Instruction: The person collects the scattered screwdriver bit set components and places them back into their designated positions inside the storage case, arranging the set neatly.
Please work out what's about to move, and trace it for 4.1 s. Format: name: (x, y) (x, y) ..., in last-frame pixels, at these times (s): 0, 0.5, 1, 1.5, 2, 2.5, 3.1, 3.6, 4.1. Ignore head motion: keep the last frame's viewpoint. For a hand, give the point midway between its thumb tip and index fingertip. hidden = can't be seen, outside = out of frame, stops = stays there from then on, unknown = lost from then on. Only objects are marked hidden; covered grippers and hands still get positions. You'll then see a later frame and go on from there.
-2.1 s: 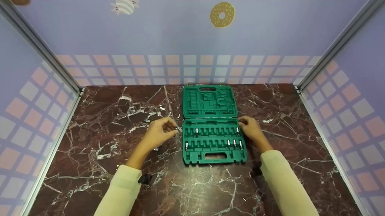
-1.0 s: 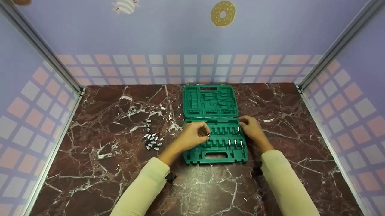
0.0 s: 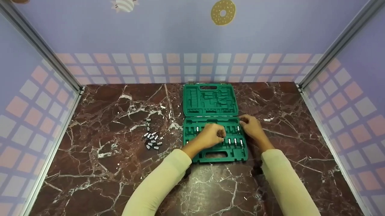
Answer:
left hand: (222, 136) (224, 137) (224, 136) (224, 135) (224, 135) (224, 135) (220, 132) (208, 128) (191, 126)

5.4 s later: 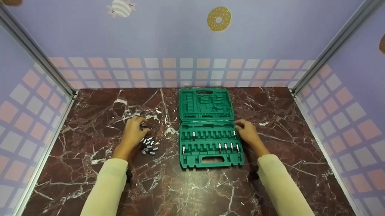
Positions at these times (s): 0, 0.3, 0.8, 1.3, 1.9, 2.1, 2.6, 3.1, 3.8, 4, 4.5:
chrome bit socket: (144, 124) (144, 124) (144, 124) (144, 124) (144, 123) (147, 123) (156, 124) (167, 127) (188, 132) (193, 134) (205, 139)
left hand: (147, 123) (144, 121) (144, 121) (143, 122) (145, 120) (147, 121) (154, 122) (165, 125) (186, 130) (193, 132) (205, 138)

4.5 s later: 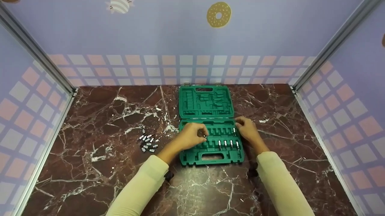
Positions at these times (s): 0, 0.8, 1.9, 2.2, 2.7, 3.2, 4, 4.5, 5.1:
chrome bit socket: (205, 136) (213, 143) stops
left hand: (205, 135) (213, 139) (214, 137) (214, 137) (212, 134) (201, 128) (166, 118) (144, 116) (141, 123)

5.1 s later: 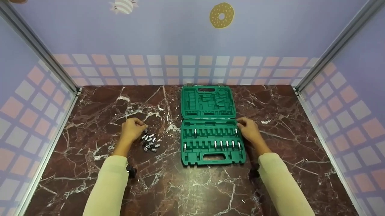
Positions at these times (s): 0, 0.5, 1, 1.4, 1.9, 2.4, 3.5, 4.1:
chrome bit socket: (146, 130) (146, 130) (146, 129) (146, 128) (150, 125) (162, 122) (189, 130) (203, 137)
left hand: (143, 123) (145, 126) (144, 127) (143, 125) (148, 122) (161, 119) (189, 127) (202, 134)

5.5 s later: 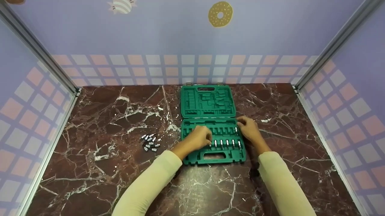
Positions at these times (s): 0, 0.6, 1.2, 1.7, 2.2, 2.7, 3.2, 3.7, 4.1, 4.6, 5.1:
left hand: (210, 140) (210, 137) (210, 137) (210, 137) (207, 134) (195, 131) (175, 128) (158, 128) (147, 128) (142, 132) (141, 134)

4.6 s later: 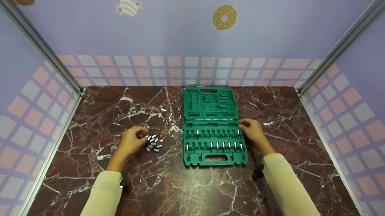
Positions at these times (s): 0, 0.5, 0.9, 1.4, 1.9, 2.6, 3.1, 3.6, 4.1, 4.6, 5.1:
chrome bit socket: (146, 137) (146, 137) (146, 137) (146, 137) (145, 133) (155, 130) (168, 130) (182, 131) (197, 138) (204, 142) (206, 145)
chrome bit socket: (156, 140) (156, 140) (156, 140) (157, 141) (163, 141) (176, 137) (176, 137) hidden hidden hidden hidden
left hand: (144, 132) (143, 134) (144, 134) (144, 134) (144, 130) (154, 127) (166, 127) (181, 129) (196, 134) (205, 139) (206, 141)

